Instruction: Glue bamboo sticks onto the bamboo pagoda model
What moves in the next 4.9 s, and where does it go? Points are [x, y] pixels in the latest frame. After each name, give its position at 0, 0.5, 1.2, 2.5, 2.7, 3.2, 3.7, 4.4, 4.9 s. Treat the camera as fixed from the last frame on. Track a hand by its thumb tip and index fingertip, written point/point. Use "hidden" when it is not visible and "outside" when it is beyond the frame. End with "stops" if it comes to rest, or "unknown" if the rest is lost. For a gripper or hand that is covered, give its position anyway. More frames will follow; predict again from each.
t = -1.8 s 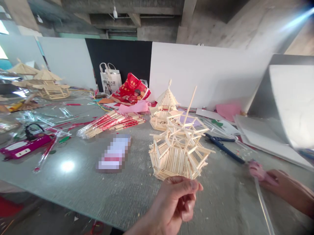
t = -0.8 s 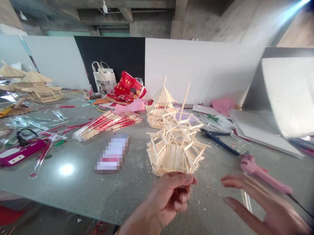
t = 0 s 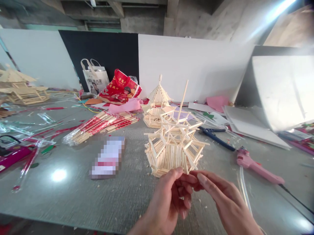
left hand: [178, 169]/[194, 181] [180, 186]/[185, 182] [182, 175]/[188, 161] [183, 178]/[189, 161] [182, 178]/[190, 161] [178, 181]/[186, 161] [176, 184]/[186, 164] [173, 188]/[185, 168] [171, 197]/[182, 188]
right hand: [199, 179]/[189, 176] [195, 176]/[186, 173] [187, 179]/[180, 166] [189, 178]/[184, 169] [188, 178]/[185, 169] [187, 178]/[184, 172] [191, 183]/[186, 171] [190, 185]/[184, 171] [190, 185]/[183, 172]

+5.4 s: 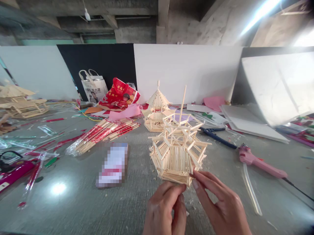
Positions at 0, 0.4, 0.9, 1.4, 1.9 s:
left hand: [180, 199]/[188, 188] [181, 200]/[190, 190] [192, 192]/[196, 185] [195, 183]/[198, 178] [194, 176]/[197, 174]
right hand: [197, 186]/[189, 172] [199, 188]/[193, 173] [210, 194]/[202, 178] [211, 196]/[204, 181] [212, 196]/[205, 182]

